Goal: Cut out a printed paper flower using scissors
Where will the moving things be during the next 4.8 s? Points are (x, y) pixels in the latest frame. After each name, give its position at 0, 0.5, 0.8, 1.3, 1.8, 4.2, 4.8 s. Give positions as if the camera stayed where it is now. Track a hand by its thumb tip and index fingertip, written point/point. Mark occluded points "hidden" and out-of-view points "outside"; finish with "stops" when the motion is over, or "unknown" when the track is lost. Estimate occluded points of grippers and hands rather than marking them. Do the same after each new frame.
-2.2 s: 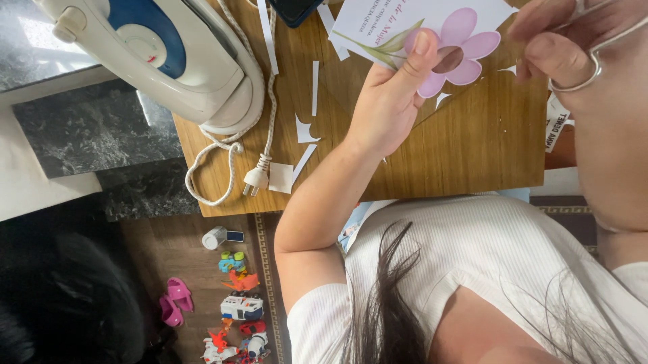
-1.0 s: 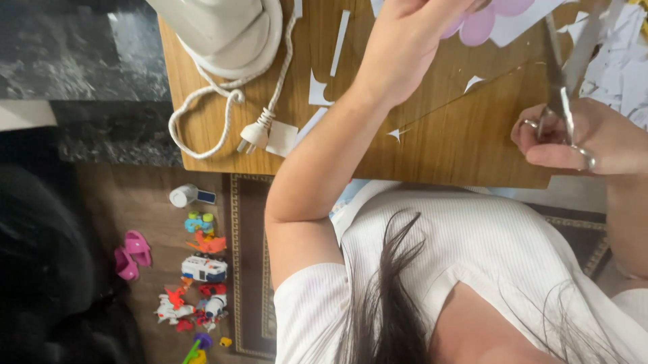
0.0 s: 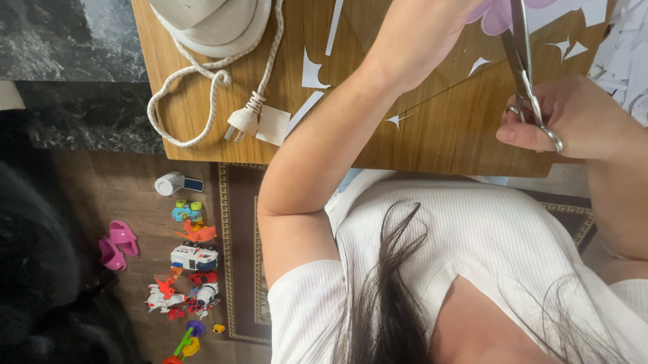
printed card with pink flower: (501, 12) (497, 17) (495, 19) (495, 20) (497, 22) (501, 29) (521, 34)
metal scissors: (524, 73) (526, 72) (527, 73) (527, 72) (529, 74) (643, 7) (575, 26)
left hand: outside/(496, 35) (484, 8)/(478, 40) (480, 12)/(480, 40) (493, 6)/(477, 38) (486, 14)/(478, 34) (544, 23)/outside (548, 11)/(539, 9)
right hand: (500, 133)/(520, 135) (501, 129)/(535, 138) (506, 129)/(541, 135) (512, 126)/(556, 135) (512, 127)/(542, 137) outside (512, 80)/(503, 70)

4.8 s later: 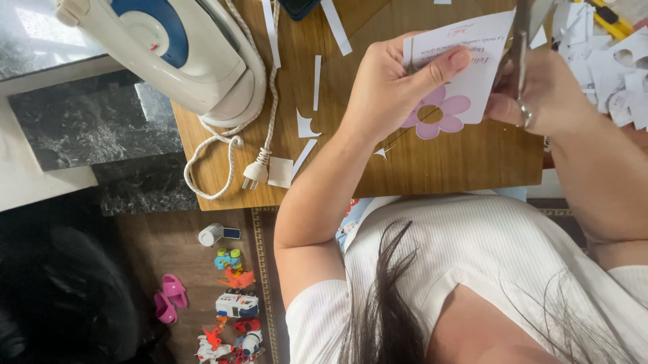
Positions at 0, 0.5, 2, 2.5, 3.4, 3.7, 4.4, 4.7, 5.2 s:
printed card with pink flower: (456, 73) (454, 75) (447, 89) (440, 96) (438, 101) (454, 106) (462, 33) (446, 22) (451, 30)
metal scissors: (521, 51) (514, 56) (524, 67) (527, 70) (550, 71) (585, 46) outside (642, 18) (530, 48)
left hand: (465, 56)/(469, 51) (463, 57)/(469, 52) (459, 70)/(460, 66) (452, 77)/(449, 75) (449, 88)/(456, 81) (461, 108)/(462, 106) (494, 86)/(508, 42) (462, 37)/(468, 51) (464, 36)/(441, 76)
right hand: (480, 102)/(473, 95) (472, 106)/(481, 101) (502, 113)/(521, 110) (520, 115)/(540, 116) (543, 109)/(571, 105) (542, 69)/(517, 63) outside/(565, 9) (540, 36)/(542, 48) (473, 100)/(484, 104)

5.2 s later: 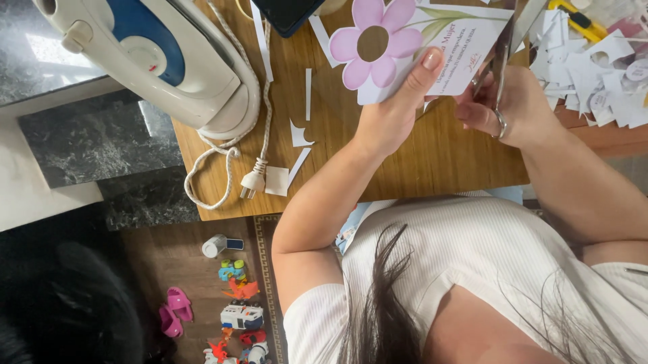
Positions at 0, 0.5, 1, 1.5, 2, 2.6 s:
metal scissors: (505, 59) (503, 61) (503, 64) (509, 63) (519, 66) (523, 73)
left hand: (434, 54)/(418, 89) (438, 57)/(448, 66) (437, 57)/(422, 91) (432, 58)/(416, 89) (425, 65)/(424, 85) (430, 70)/(446, 49)
right hand: (456, 108)/(468, 111) (453, 102)/(459, 102) (453, 101)/(468, 116) (469, 106)/(478, 112) (500, 115)/(507, 115) (510, 117)/(528, 120)

